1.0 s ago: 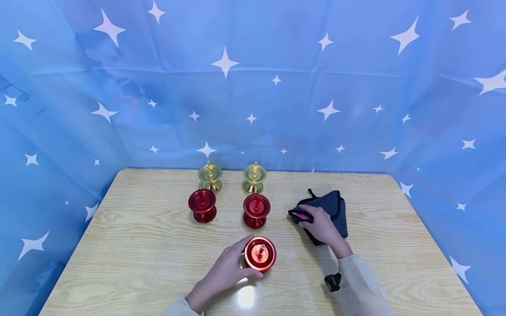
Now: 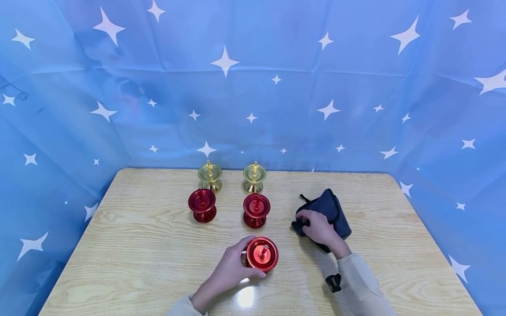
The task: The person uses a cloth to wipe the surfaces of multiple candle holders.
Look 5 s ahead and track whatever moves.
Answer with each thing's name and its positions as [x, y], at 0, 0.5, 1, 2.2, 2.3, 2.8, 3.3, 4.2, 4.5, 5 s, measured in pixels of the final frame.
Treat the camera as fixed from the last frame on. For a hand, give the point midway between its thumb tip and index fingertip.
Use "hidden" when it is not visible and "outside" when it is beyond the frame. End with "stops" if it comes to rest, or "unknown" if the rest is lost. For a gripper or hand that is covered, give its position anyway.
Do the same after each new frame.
dark gray and pink cloth: [324, 212] [324, 213] [312, 228] [298, 226] [293, 227] stops
red candle holder: [262, 255] [262, 255] [268, 244] [276, 229] [274, 230] [269, 233] [269, 234] [269, 235] [269, 236] [271, 239]
left hand: [268, 256] [270, 255] [276, 241] [282, 224] [282, 225] [280, 230] [282, 234] [284, 235] stops
right hand: [307, 224] [308, 221] [322, 208] [317, 211] [312, 219] [301, 245] [290, 237] [287, 234] [290, 234] [299, 232]

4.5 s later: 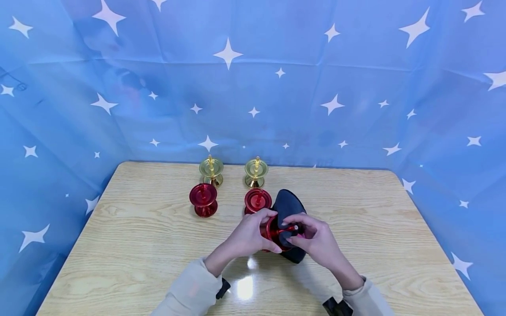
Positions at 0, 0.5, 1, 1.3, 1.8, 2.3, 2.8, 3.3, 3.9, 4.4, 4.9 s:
red candle holder: [271, 232] [273, 235] [273, 234] [270, 231] [270, 230] [269, 231] [270, 229] [274, 228] [272, 226] [272, 226] [279, 239]
left hand: [287, 233] [285, 234] [283, 229] [284, 229] [286, 225] [286, 226] [278, 225] [285, 223] [280, 222] [283, 225] [287, 234]
right hand: [292, 231] [301, 228] [295, 229] [290, 230] [290, 229] [295, 228] [321, 210] [298, 226] [299, 230] [295, 236] [296, 230]

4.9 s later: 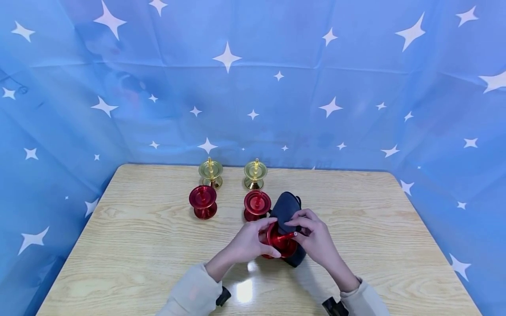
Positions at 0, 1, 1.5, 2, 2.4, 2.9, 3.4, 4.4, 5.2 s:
dark gray and pink cloth: [288, 222] [289, 237] [287, 231] [287, 238] [288, 239] [285, 227] [287, 239] [288, 227] [283, 241]
red candle holder: [278, 241] [273, 231] [277, 237] [271, 231] [272, 230] [278, 244] [271, 234] [278, 242] [262, 221]
left hand: [286, 235] [282, 229] [284, 234] [282, 228] [284, 228] [282, 239] [278, 229] [284, 236] [267, 209]
right hand: [295, 231] [294, 237] [296, 233] [294, 235] [295, 238] [294, 232] [295, 240] [298, 235] [307, 235]

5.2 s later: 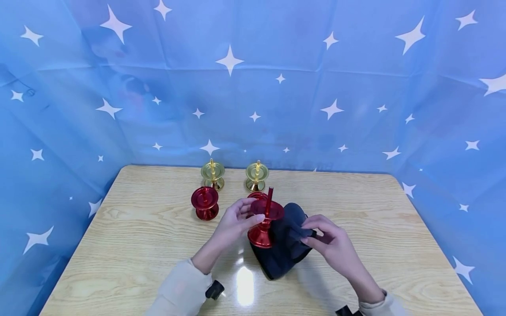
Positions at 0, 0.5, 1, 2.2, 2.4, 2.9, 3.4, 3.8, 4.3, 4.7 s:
red candle holder: [263, 222] [272, 229] [276, 225] [278, 225] [282, 226] [279, 228] stops
left hand: [269, 209] [274, 213] [277, 215] [282, 228] [284, 230] [285, 232] [282, 231] [281, 231] [279, 232] [284, 233]
right hand: [308, 235] [299, 231] [301, 229] [302, 234] [305, 236] stops

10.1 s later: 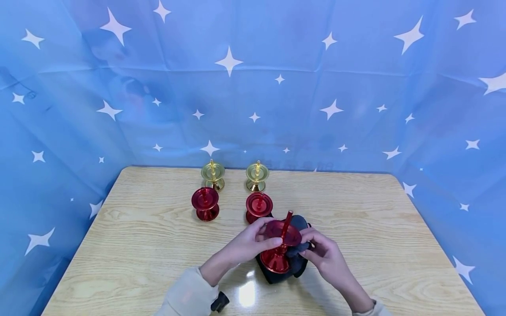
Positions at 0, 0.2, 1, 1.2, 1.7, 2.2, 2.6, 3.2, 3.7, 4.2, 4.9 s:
dark gray and pink cloth: [294, 252] [294, 253] [328, 216] [342, 211] [334, 216] [332, 218] [326, 221] [322, 223] [322, 222] [321, 216] [311, 186]
red candle holder: [279, 245] [279, 246] [260, 251] [260, 252] stops
red candle holder: [259, 209] [259, 209] [259, 209] [259, 209] [259, 209] [259, 209] [259, 209] [258, 209] [257, 209] [250, 204] [261, 199]
left hand: [286, 231] [285, 234] [264, 247] [263, 249] [264, 253] [254, 222] [258, 207] [262, 204] [262, 205] [256, 199] [270, 195]
right hand: [306, 250] [305, 251] [372, 204] [379, 199] [371, 204] [368, 206] [354, 212] [347, 217] [346, 218] [353, 201] [350, 172]

